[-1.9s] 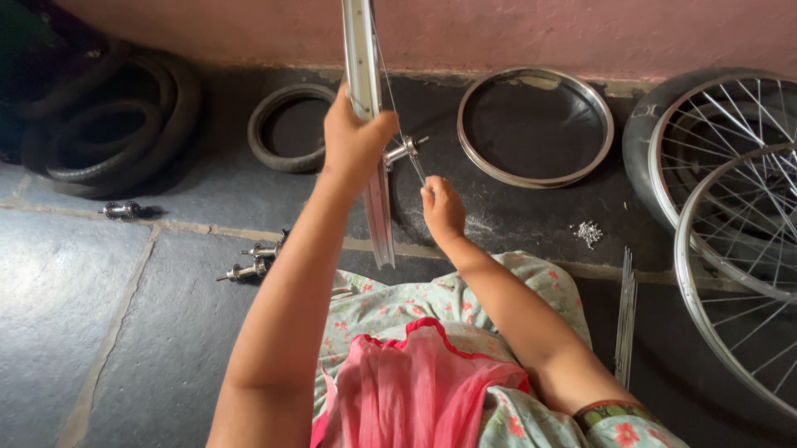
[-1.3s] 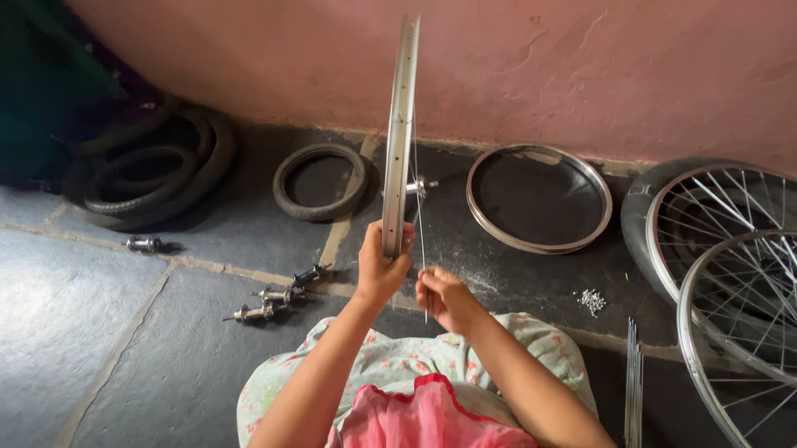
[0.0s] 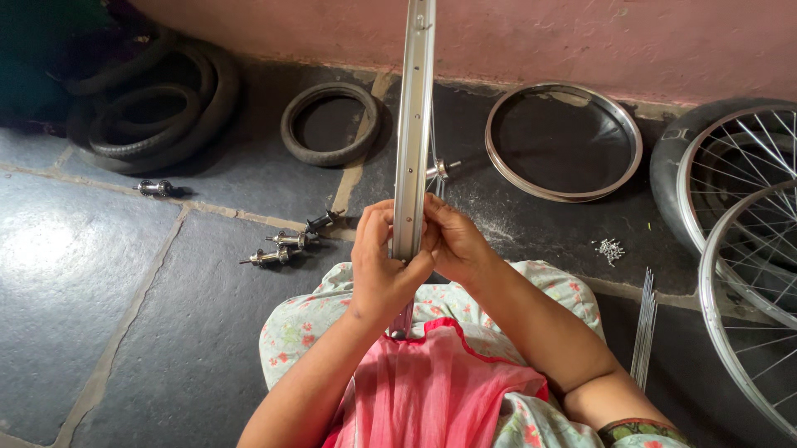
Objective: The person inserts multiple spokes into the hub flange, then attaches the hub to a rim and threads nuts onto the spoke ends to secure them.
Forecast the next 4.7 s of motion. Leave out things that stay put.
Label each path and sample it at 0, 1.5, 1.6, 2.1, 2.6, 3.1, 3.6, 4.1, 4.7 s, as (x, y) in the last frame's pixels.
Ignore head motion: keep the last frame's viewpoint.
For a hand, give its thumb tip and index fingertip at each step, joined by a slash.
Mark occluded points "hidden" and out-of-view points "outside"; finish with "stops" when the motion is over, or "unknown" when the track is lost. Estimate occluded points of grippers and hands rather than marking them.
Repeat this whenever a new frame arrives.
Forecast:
silver wheel rim with hub and spokes: (413, 156) (381, 140) (382, 139) (388, 142) (392, 146) (395, 152) stops
small spoke nut: hidden hidden hidden (611, 257) (434, 209) (389, 229) (389, 241) stops
left hand: (423, 246)/(411, 220) (381, 230)/(382, 204) (383, 229)/(384, 205) (393, 227)/(395, 199) (411, 234)/(409, 200) (423, 241)/(411, 210) (428, 248)/(413, 216) (419, 250)/(406, 222) (418, 254)/(408, 228)
right hand: (425, 195)/(415, 200) (602, 253)/(611, 253) (603, 252)/(610, 252) (607, 244)/(614, 243) (443, 217)/(445, 210) (412, 244)/(392, 232) (407, 254)/(393, 238) (392, 256)/(391, 223) (385, 249)/(387, 224)

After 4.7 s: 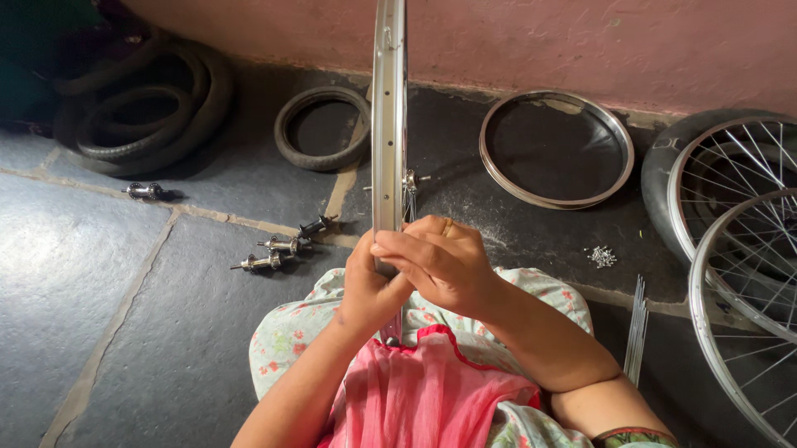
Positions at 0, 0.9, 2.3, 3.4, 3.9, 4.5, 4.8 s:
silver wheel rim with hub and spokes: (390, 162) (391, 163) (387, 167) (395, 105) (409, 149) (405, 167) (406, 170)
thin metal spoke: hidden hidden (410, 203) (427, 197) (451, 206) hidden hidden
left hand: (412, 264)/(402, 237) (413, 262)/(405, 236) (399, 274)/(403, 239) (402, 223)/(388, 188) (423, 235)/(417, 191) (431, 236)/(407, 224) (436, 241)/(413, 232)
right hand: (379, 260)/(382, 235) (383, 265)/(391, 230) (407, 200)/(415, 206) (425, 210)/(424, 215) (455, 214)/(453, 222) (420, 190)/(412, 198) (419, 196)/(415, 204)

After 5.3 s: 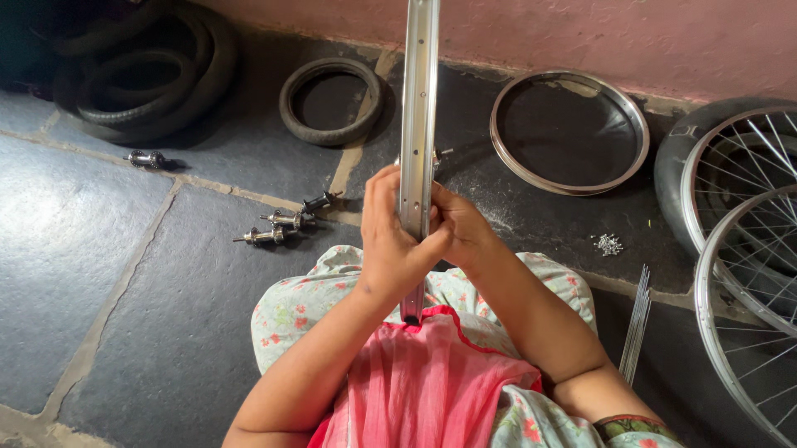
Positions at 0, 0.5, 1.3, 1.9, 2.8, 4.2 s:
silver wheel rim with hub and spokes: (417, 143) (433, 141) (431, 125) (430, 129) (447, 140) (451, 143)
small spoke nut: hidden hidden hidden (599, 245) (437, 220) (432, 235)
left hand: (435, 226)/(408, 186) (441, 233)/(439, 206) (441, 222)/(443, 194) (440, 217)/(438, 190) (467, 230)/(455, 205) (461, 241)/(455, 214)
right hand: (426, 178)/(415, 184) (484, 206)/(480, 206) (591, 241)/(595, 243) (600, 235)/(601, 233) (461, 232)/(438, 213) (436, 238)/(436, 225)

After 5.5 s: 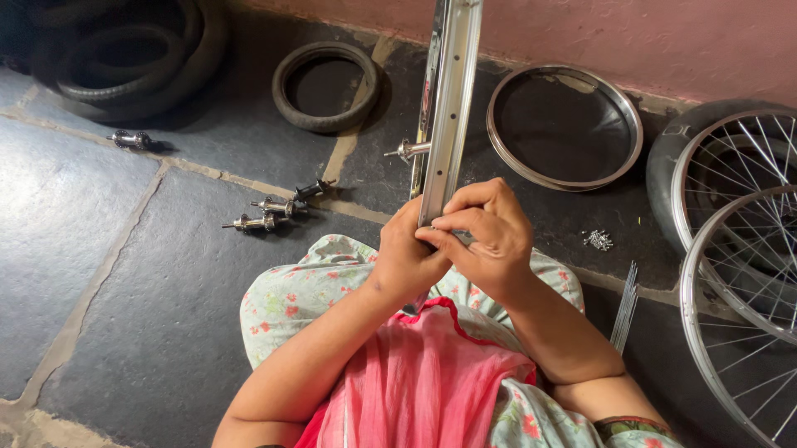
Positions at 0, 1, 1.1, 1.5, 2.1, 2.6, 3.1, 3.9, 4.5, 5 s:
silver wheel rim with hub and spokes: (442, 137) (411, 134) (412, 133) (413, 132) (416, 115) (424, 77) (426, 119) (411, 128) (412, 128) (412, 121)
thin metal spoke: hidden (422, 176) (422, 176) (424, 174) (424, 194) (432, 177) (454, 194) hidden hidden hidden
left hand: (451, 237)/(447, 212) (418, 240)/(422, 211) (418, 242)/(422, 214) (419, 243)/(423, 213) (426, 186)/(423, 156) (415, 200)/(411, 168) (441, 178)/(428, 142) (443, 207)/(415, 181) (429, 209)/(427, 181) (414, 211)/(414, 182)
right hand: (421, 234)/(438, 218) (422, 171)/(429, 172) (416, 166)/(425, 171) (422, 158)/(431, 168) (415, 186)/(422, 184) (429, 183)/(428, 187) (459, 183)/(454, 192) (421, 149)/(409, 155) (431, 177)/(417, 180) (576, 237)/(605, 237)

